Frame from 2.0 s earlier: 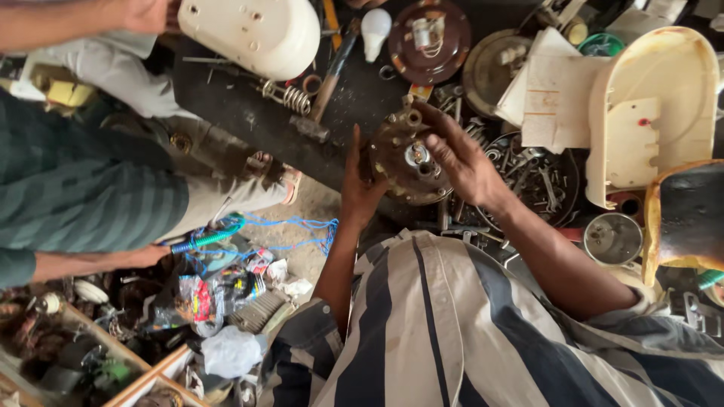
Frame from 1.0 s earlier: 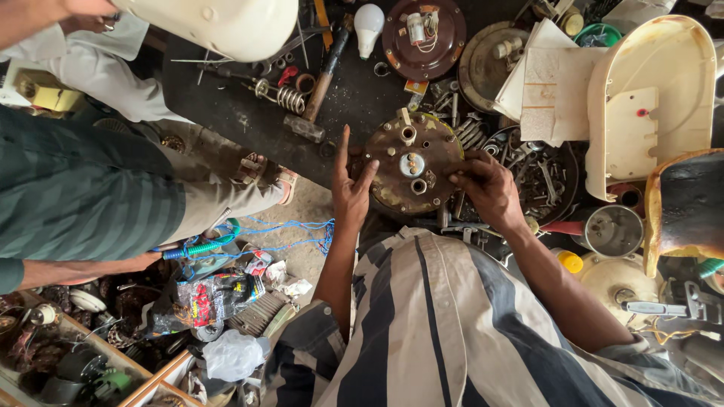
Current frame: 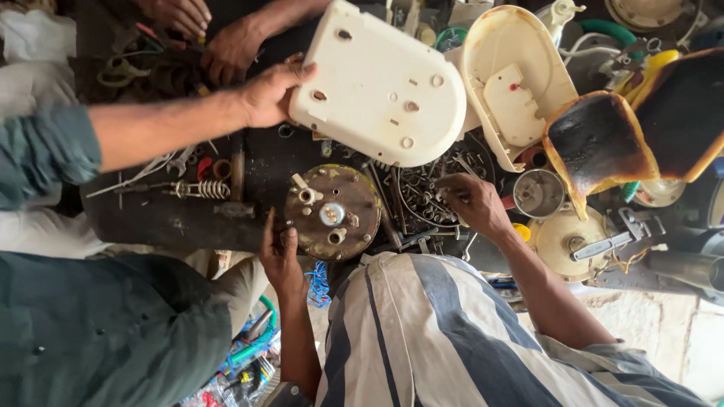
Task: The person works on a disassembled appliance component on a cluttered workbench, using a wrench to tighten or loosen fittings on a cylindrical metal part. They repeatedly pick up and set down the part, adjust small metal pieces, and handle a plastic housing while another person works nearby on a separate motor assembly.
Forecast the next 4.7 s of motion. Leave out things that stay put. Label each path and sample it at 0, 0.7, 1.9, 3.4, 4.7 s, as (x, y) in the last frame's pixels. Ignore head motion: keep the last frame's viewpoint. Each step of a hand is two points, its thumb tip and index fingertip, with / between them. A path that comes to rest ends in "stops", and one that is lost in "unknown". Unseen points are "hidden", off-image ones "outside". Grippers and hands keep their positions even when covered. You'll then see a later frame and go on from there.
cylindrical metal tank with brown flange: (333, 213) (335, 209) (406, 217) (422, 239) (406, 230)
cream plastic housing cover: (379, 86) (379, 86) (391, 100) (393, 122) (269, 207)
left hand: (294, 231)/(273, 210) (293, 225)/(272, 204) (403, 147)/(407, 112) (358, 113)/(319, 60) (296, 250)/(296, 215)
right hand: (444, 194)/(439, 181) (380, 199)/(377, 160) (423, 227)/(420, 193) (491, 238)/(457, 231) (464, 217)/(431, 214)

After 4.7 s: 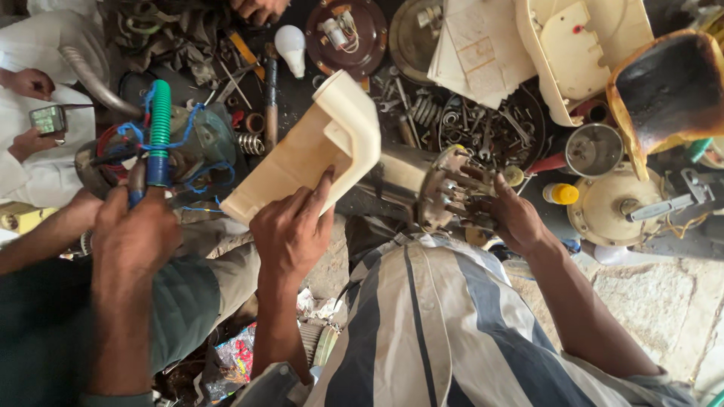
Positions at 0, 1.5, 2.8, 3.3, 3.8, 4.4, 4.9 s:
cylindrical metal tank with brown flange: (436, 188) (401, 138) (400, 149) (382, 168) (388, 151) (389, 140) (375, 153)
cream plastic housing cover: (308, 153) (232, 4) (280, 71) (280, 99) (277, 102) (275, 90) (283, 117)
left hand: (328, 203)/(330, 165) (268, 38)/outside (332, 118)/(319, 63) (316, 146)/(318, 122) (342, 131)/(325, 95) (346, 118)/(309, 76) (333, 150)/(288, 123)
right hand: (500, 174)/(463, 172) (450, 97)/(411, 102) (419, 152)/(435, 118) (370, 189)/(395, 144) (412, 165)/(415, 116) (439, 149)/(435, 130) (426, 142)/(415, 133)

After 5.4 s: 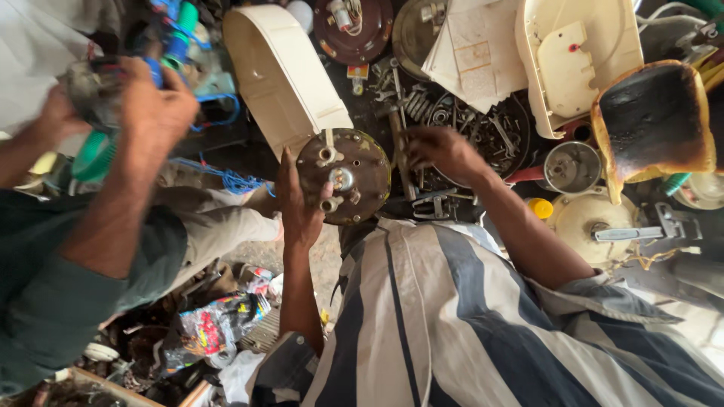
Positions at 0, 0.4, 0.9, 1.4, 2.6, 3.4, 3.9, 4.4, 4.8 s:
cylindrical metal tank with brown flange: (343, 177) (343, 185) (337, 187) (344, 199) (347, 171) (355, 171) (356, 183) (374, 188) (374, 182)
steel combination wrench: hidden (502, 136) (490, 150) (479, 165) (427, 184) (428, 185) (423, 198) (443, 182) (431, 168)
left hand: (335, 183)/(284, 146) (330, 186)/(286, 164) (318, 196)/(278, 176) (359, 236)/(308, 164) (373, 173)/(305, 140) (377, 178)/(329, 147) (376, 188)/(327, 155) (397, 210)/(370, 160) (394, 194)/(360, 147)
right hand: (415, 142)/(403, 133) (508, 148)/(505, 139) (471, 155)/(482, 137) (486, 174)/(475, 170) (427, 185)/(426, 173) (423, 184)/(424, 179) (419, 197)/(413, 205) (438, 177)/(446, 182) (427, 167)/(431, 163)

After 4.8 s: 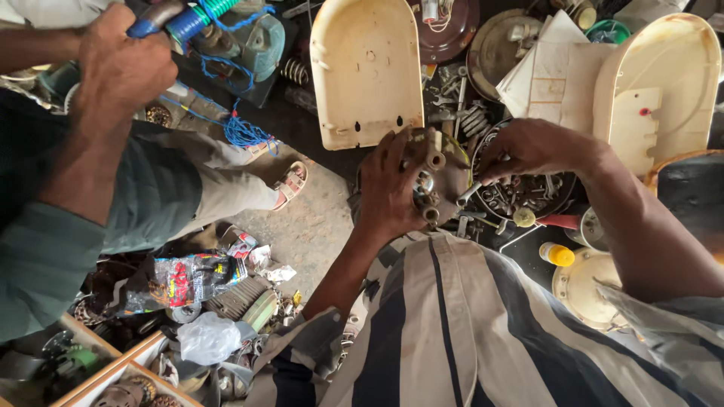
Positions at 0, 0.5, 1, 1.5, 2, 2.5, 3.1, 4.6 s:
cylindrical metal tank with brown flange: (425, 179) (413, 164) (419, 156) (421, 161) (423, 167) (420, 163) (423, 168) (406, 159)
steel combination wrench: (481, 182) (485, 186) (463, 207) (476, 206) (492, 179) (480, 199) hidden (457, 134)
left hand: (439, 196)/(426, 141) (422, 179)/(407, 128) (433, 171)/(409, 114) (435, 174)/(410, 118) (429, 183)/(430, 128) (424, 184)/(426, 124) (428, 185)/(426, 139) (403, 176)/(404, 124)
right hand: (478, 180)/(480, 178) (498, 193)/(481, 184) (470, 196)/(451, 187) (473, 205)/(463, 204) (508, 168)/(500, 170) (480, 188)/(474, 191) (450, 194)/(453, 179) (451, 103)/(467, 111)

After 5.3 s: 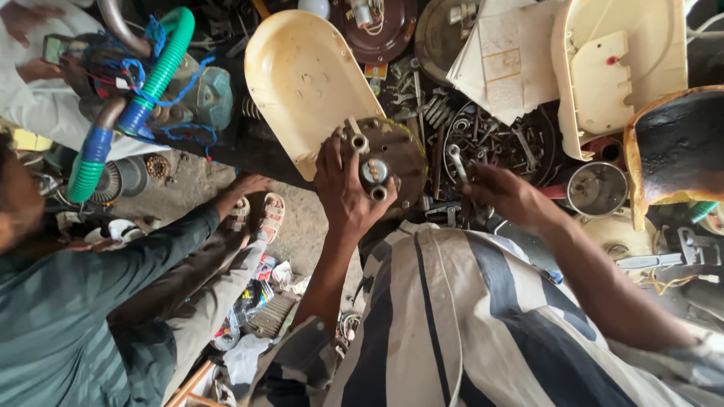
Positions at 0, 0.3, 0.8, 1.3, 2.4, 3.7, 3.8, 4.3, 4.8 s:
steel combination wrench: (464, 181) (441, 192) (430, 198) (415, 202) (478, 168) (472, 171) stops
left hand: (390, 177)/(358, 142) (389, 172)/(353, 136) (390, 171)/(352, 136) (383, 172)/(346, 138) (371, 186)/(354, 151) (374, 182)/(349, 136) (373, 184)/(349, 139) (366, 185)/(342, 144) (368, 189)/(349, 147)
right hand: (465, 187)/(461, 190) (442, 196)/(445, 178) (428, 201)/(419, 192) (414, 201)/(405, 196) (492, 174)/(499, 160) (407, 190)/(408, 173) (398, 195)/(400, 175) (395, 196)/(396, 176) (393, 198)/(394, 175)

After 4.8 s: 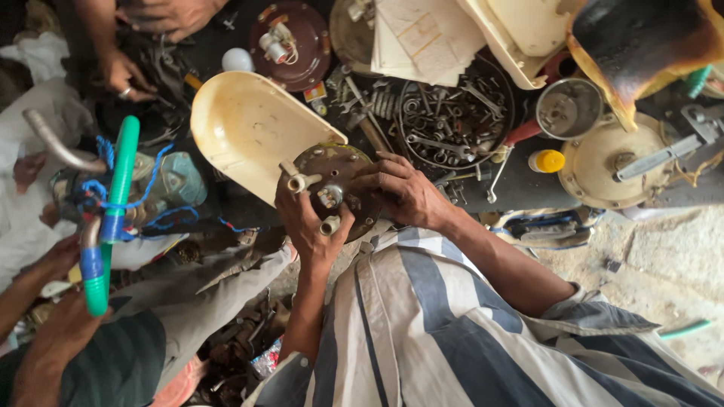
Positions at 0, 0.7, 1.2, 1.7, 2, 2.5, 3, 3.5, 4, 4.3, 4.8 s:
left hand: (343, 204)/(306, 173) (348, 200)/(307, 170) (349, 198)/(309, 168) (348, 197)/(307, 165) (348, 196)/(307, 164) (343, 196)/(303, 163) (344, 198)/(305, 163) (345, 197)/(305, 163) (344, 198)/(314, 170) (342, 196)/(307, 163) (338, 191)/(302, 158)
right hand: (367, 204)/(355, 183) (372, 195)/(360, 170) (379, 191)/(368, 165) (382, 191)/(371, 165) (372, 188)/(363, 172) (381, 187)/(367, 162) (384, 191)/(370, 163) (372, 195)/(359, 161) (368, 198)/(358, 170) (382, 192)/(370, 176) (375, 186)/(366, 165)

